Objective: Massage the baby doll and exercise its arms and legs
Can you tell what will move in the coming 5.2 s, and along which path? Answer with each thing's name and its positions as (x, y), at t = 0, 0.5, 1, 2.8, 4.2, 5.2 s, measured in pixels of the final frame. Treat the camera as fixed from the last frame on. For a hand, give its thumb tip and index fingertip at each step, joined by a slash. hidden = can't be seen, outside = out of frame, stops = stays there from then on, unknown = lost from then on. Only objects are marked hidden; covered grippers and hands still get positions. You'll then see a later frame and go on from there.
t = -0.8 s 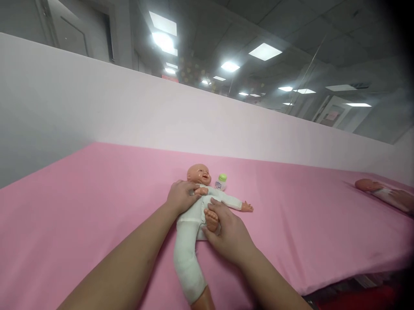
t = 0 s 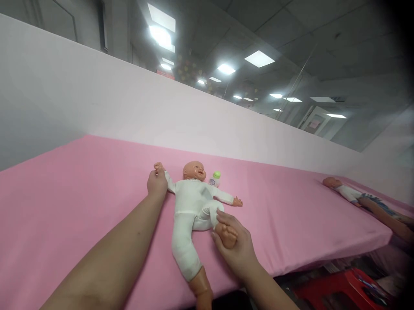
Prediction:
baby doll in white outfit: (191, 205) (196, 207) stops
left hand: (162, 168)/(164, 174) (161, 169)/(163, 175) (170, 171)/(174, 174) (163, 169)/(163, 171) (186, 176)/(186, 177) (171, 169)/(174, 172)
right hand: (216, 233)/(217, 218) (220, 281)/(218, 259) (224, 280)/(221, 255) (228, 286)/(223, 264) (210, 213)/(212, 199) (223, 281)/(219, 254)

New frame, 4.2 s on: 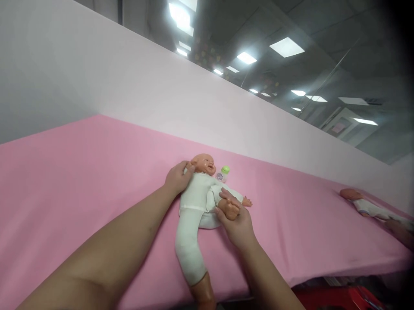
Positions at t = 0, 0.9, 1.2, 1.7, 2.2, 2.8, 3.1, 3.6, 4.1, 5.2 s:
left hand: (193, 167)/(192, 168) (178, 157)/(180, 161) (199, 172)/(200, 170) (201, 177)/(202, 173) (174, 158)/(175, 162) (174, 160)/(173, 162) (190, 168)/(189, 164) (200, 181)/(200, 176) (195, 167)/(191, 169) (192, 167)/(193, 164)
right hand: (216, 209)/(219, 195) (223, 285)/(222, 255) (227, 243)/(228, 221) (208, 207)/(209, 192) (220, 226)/(224, 211) (228, 283)/(226, 257) (237, 247)/(241, 228) (210, 208)/(209, 200) (208, 209)/(207, 201) (224, 270)/(231, 249)

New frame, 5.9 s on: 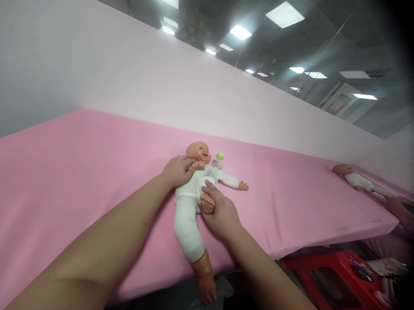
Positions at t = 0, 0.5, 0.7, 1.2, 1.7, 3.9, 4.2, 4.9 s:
baby doll in white outfit: (193, 189) (197, 186) (197, 186) (196, 187) (196, 188) (203, 194) (195, 192) (198, 188)
left hand: (194, 169)/(200, 163) (166, 152)/(163, 149) (163, 151)/(159, 148) (159, 151)/(146, 146) (166, 154)/(152, 147) (160, 164)/(149, 154) (153, 161)/(148, 149) (184, 169)/(186, 170)
right hand: (204, 202)/(201, 188) (216, 243)/(213, 222) (218, 249)/(215, 228) (215, 253)/(213, 229) (222, 283)/(220, 228) unknown

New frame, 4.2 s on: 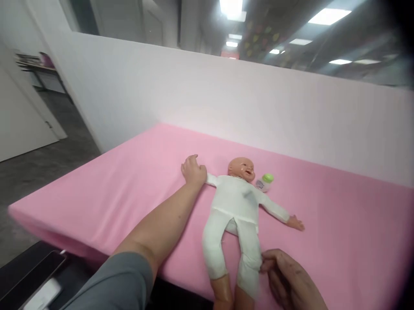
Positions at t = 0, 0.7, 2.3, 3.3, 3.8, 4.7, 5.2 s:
baby doll in white outfit: (235, 207) (238, 204) (242, 198) (233, 195) (229, 193) (233, 194) (229, 186)
left hand: (201, 166)/(200, 155) (227, 180)/(229, 181) (234, 172)/(235, 179) unknown

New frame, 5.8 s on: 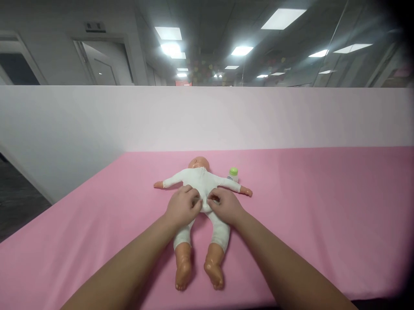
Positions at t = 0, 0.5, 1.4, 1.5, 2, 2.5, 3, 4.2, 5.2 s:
baby doll in white outfit: (202, 191) (200, 192) (201, 195) (201, 195) (201, 202) stops
left hand: (199, 200)/(199, 198) (196, 201)/(193, 211) (195, 203)/(198, 202) (194, 203)/(198, 202) (195, 203)/(190, 208) (197, 206)/(199, 202) (197, 206)/(198, 194) (196, 199)/(197, 188) (196, 201)/(188, 178)
right hand: (210, 200)/(211, 198) (208, 202)/(212, 211) (208, 205)/(203, 201) (208, 205)/(202, 202) (210, 202)/(206, 206) (207, 202)/(206, 207) (211, 199)/(207, 197) (210, 198)/(205, 192) (209, 200)/(209, 182)

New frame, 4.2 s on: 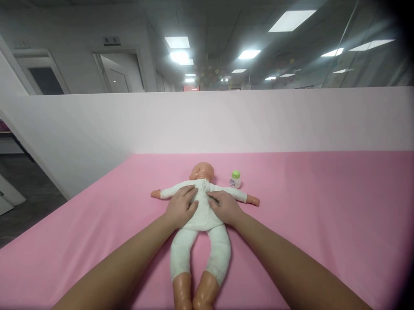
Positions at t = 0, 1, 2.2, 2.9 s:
left hand: (196, 200)/(198, 189) (196, 202)/(190, 179) (187, 191)/(186, 202) (192, 193)/(187, 199)
right hand: (210, 199)/(206, 193) (210, 201)/(210, 184) (213, 196)/(217, 186) (212, 197)/(212, 183)

